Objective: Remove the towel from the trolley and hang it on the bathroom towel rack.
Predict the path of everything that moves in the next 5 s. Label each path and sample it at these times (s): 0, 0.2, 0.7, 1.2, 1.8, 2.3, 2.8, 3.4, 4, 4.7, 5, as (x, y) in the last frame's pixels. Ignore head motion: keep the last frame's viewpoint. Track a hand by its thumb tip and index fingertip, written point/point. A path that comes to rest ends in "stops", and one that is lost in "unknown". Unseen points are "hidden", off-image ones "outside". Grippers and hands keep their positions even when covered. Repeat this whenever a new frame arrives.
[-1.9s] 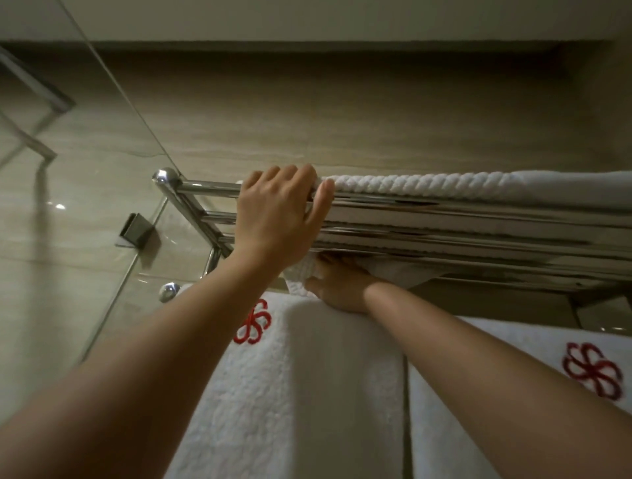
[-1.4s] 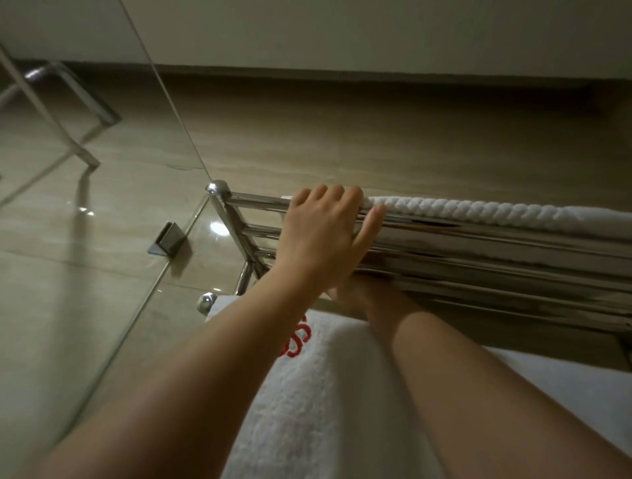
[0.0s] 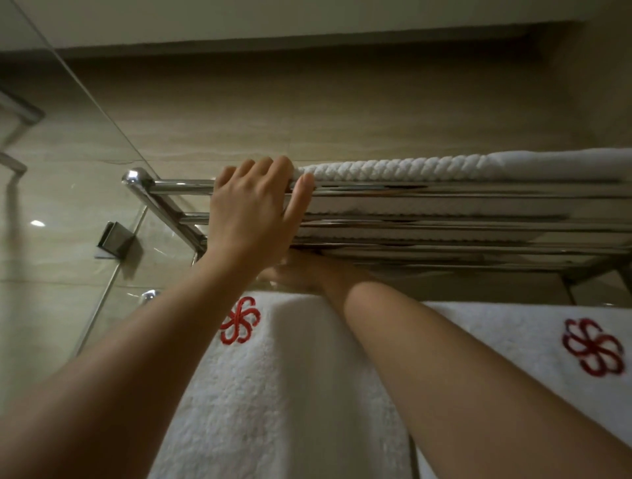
white quilted towel: (434, 183) (420, 183) (409, 185) (415, 185) (403, 183) (429, 146) (444, 144) (481, 71) (481, 71) hidden hidden
left hand: (310, 171)/(290, 185) (309, 173)/(290, 185) (313, 174)/(288, 189) (313, 173)/(288, 190) (308, 178)/(291, 192) (305, 163)/(302, 171) (401, 174)/(375, 115) unknown
right hand: (254, 272)/(262, 256) (272, 271)/(276, 259) (448, 266)/(451, 253) (444, 274)/(453, 261) (442, 179)/(437, 147) (509, 167)/(542, 191) (536, 172)/(511, 148) unknown

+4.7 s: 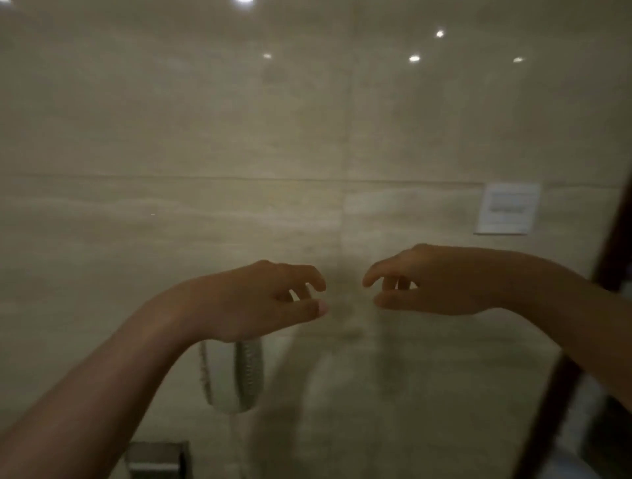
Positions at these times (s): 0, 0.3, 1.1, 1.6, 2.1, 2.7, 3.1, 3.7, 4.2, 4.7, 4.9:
white quilted towel: hidden hidden hidden (470, 251) (470, 251) (470, 251) (470, 251) (470, 251) (447, 243) stops
left hand: (338, 300)/(343, 286) (484, 328)/(481, 317) outside outside outside outside (545, 261)/(546, 260) (471, 252)/(461, 254) (444, 245)/(432, 242) (441, 246)/(423, 242) (439, 247)/(423, 243)
right hand: (364, 296)/(353, 287) (502, 347)/(482, 329) outside outside outside outside (570, 263)/(566, 263) (480, 244)/(472, 245) (448, 243)/(444, 240) (439, 237)/(434, 243) (436, 232)/(434, 230)

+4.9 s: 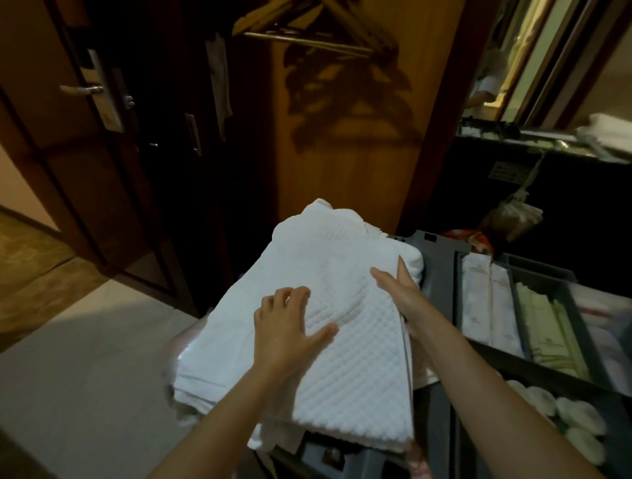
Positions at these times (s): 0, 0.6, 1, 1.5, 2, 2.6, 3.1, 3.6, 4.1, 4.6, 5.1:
white quilted towel: (336, 326) (336, 322) (335, 319) (323, 310) (292, 224) (270, 211) (271, 159) (334, 274) hidden hidden hidden
left hand: (335, 323)/(309, 290) (334, 322)/(310, 286) (334, 318)/(312, 286) (271, 262)/(267, 281) (194, 170)/(242, 185) (214, 135)/(236, 152) (274, 98)/(260, 123) (373, 211)/(336, 196) unknown
right hand: (369, 267)/(389, 249) (398, 272)/(413, 259) (386, 281)/(384, 280) (368, 233)/(373, 205) (356, 151)/(354, 107) (352, 159)/(345, 146) (379, 188)/(315, 262) (459, 201)/(345, 245) unknown

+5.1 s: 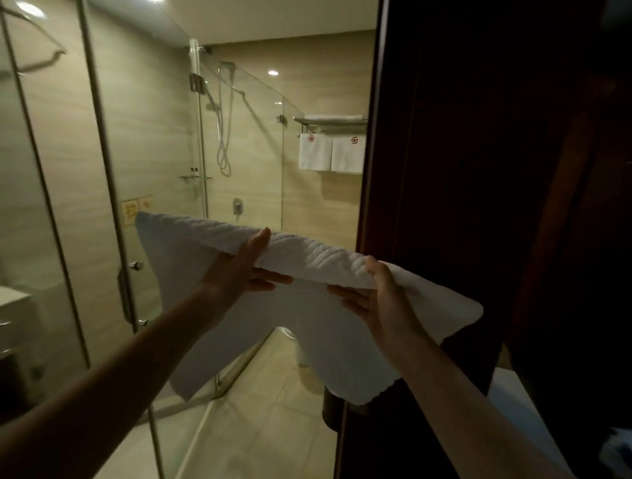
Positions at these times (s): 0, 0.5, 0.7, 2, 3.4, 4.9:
white quilted towel: (306, 286) (225, 263) (223, 247) (293, 180) (310, 143) (336, 102)
left hand: (269, 228)/(277, 238) (194, 211)/(202, 228) (194, 208)/(200, 208) (284, 166)/(286, 168) (303, 143)/(304, 139) unknown
right hand: (362, 259)/(342, 261) (278, 237)/(265, 240) (267, 225)/(255, 227) (309, 174)/(309, 175) (315, 145)/(323, 137) (337, 109)/(344, 97)

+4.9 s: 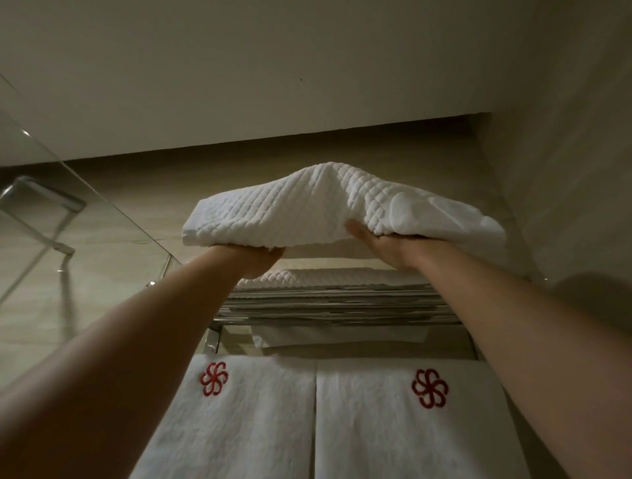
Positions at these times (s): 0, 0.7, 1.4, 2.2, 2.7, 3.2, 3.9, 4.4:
white quilted towel: (336, 207) (337, 252) (318, 256) (313, 258) (306, 257) (319, 266) (312, 267) (314, 265)
right hand: (345, 223)/(366, 196) (343, 254)/(350, 255) (332, 245)/(357, 262) (327, 251)/(361, 255) (373, 226)/(392, 240) (431, 242)/(429, 250) (375, 290)/(399, 269) (380, 282)/(396, 258)

